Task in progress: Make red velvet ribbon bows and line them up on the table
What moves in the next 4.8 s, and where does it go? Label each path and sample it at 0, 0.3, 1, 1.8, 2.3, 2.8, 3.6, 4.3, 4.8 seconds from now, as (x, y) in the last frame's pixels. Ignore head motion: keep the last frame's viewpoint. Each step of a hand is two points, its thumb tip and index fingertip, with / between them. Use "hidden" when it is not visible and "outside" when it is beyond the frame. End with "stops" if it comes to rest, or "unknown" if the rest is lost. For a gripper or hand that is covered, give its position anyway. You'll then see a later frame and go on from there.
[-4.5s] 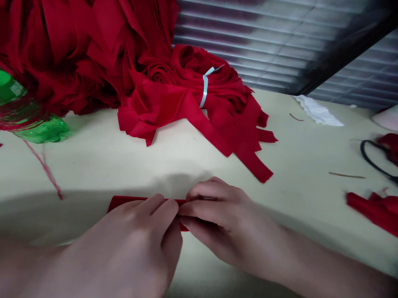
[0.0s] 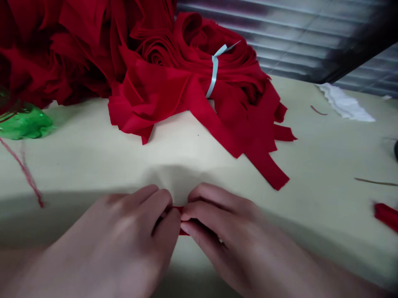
red velvet ribbon strip: (182, 220) (179, 219) (178, 220) (183, 226) (184, 223) (198, 220) (181, 228) (185, 225) (186, 225)
right hand: (189, 216)/(186, 234) (187, 218)/(183, 232) (191, 214)/(188, 233) (193, 216)/(189, 227) (206, 222)/(201, 230) (226, 213)/(229, 229) (182, 224)/(179, 236) (190, 216)/(184, 225) (188, 219)/(186, 227)

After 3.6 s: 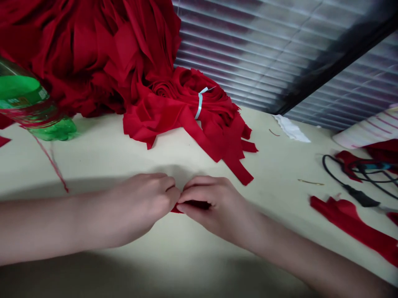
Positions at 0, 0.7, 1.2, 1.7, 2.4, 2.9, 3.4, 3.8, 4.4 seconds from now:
red velvet ribbon strip: (177, 208) (180, 207) (180, 206) (179, 207) (184, 199) (179, 206) (179, 199) (178, 199) (181, 203)
left hand: (151, 202)/(161, 213) (148, 209)/(164, 213) (151, 206)/(167, 210) (150, 206)/(172, 213) (152, 215)/(165, 217) (168, 205)/(169, 218) (175, 205)/(175, 219) (170, 203)/(173, 215) (167, 199)/(181, 210)
right hand: (178, 203)/(176, 212) (184, 199)/(179, 208) (182, 201)/(181, 207) (184, 199)/(181, 208) (191, 221)/(180, 225) (184, 207)/(182, 217) (180, 206)/(179, 217) (189, 205)/(181, 213) (182, 195)/(182, 199)

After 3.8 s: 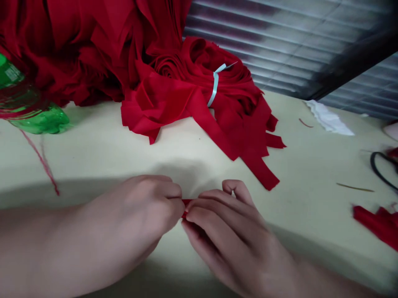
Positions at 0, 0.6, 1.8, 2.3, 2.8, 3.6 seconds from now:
red velvet ribbon strip: (185, 208) (189, 212) (188, 213) (196, 216) (204, 209) (181, 219)
left hand: (175, 213)/(179, 227) (172, 208)/(189, 222) (174, 203)/(166, 223) (182, 206)/(177, 228) (179, 214)/(178, 228) (199, 220)/(196, 216)
right hand: (199, 217)/(189, 228) (191, 201)/(190, 207) (196, 204)/(197, 203) (194, 210)/(201, 217) (188, 212)/(201, 209) (224, 224)/(208, 227)

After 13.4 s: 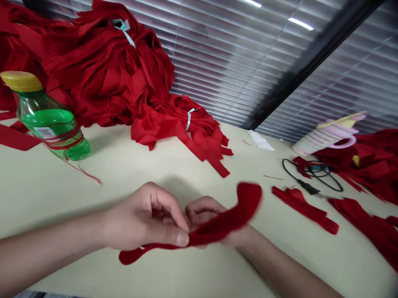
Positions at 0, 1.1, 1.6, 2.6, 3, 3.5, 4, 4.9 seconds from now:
red velvet ribbon strip: (192, 238) (179, 198) (182, 191) (184, 205) (181, 193) (190, 239) (188, 221) (179, 190)
short piece of red thread: hidden (177, 209) (183, 198) (180, 212) (181, 201) (181, 208) (183, 216) hidden
left hand: (192, 241)/(188, 241) (169, 198)/(181, 198) (180, 191)/(178, 192) (172, 204)/(185, 205) (174, 193)/(179, 194) (183, 239)/(188, 244) (175, 222)/(168, 233) (176, 191)/(179, 194)
right hand: (192, 223)/(204, 228) (186, 219)/(182, 231) (187, 209)/(193, 222) (194, 228)/(183, 224) (190, 216)/(182, 210) (192, 240)/(194, 239) (190, 228)/(190, 238) (184, 222)/(179, 230)

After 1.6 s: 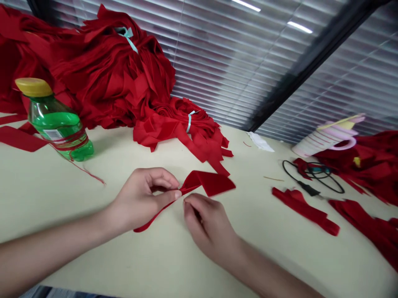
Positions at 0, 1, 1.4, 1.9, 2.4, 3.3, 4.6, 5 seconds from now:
red velvet ribbon strip: (183, 190) (184, 204) (182, 193) (190, 236) (188, 219) (180, 190) (184, 210) (183, 197)
short piece of red thread: (183, 198) (181, 211) (181, 201) (182, 207) (183, 214) hidden hidden hidden
left hand: (180, 191)/(179, 191) (173, 203)/(186, 204) (175, 192)/(180, 194) (184, 236)/(188, 241) (176, 221)/(169, 231) (177, 191)/(179, 194) (171, 210)/(169, 223) (175, 198)/(159, 204)
right hand: (187, 208)/(193, 221) (194, 227)/(183, 223) (190, 216)/(182, 209) (192, 237)/(194, 237) (190, 225)/(190, 236) (185, 221)/(179, 227) (183, 250)/(170, 249) (181, 233)/(168, 238)

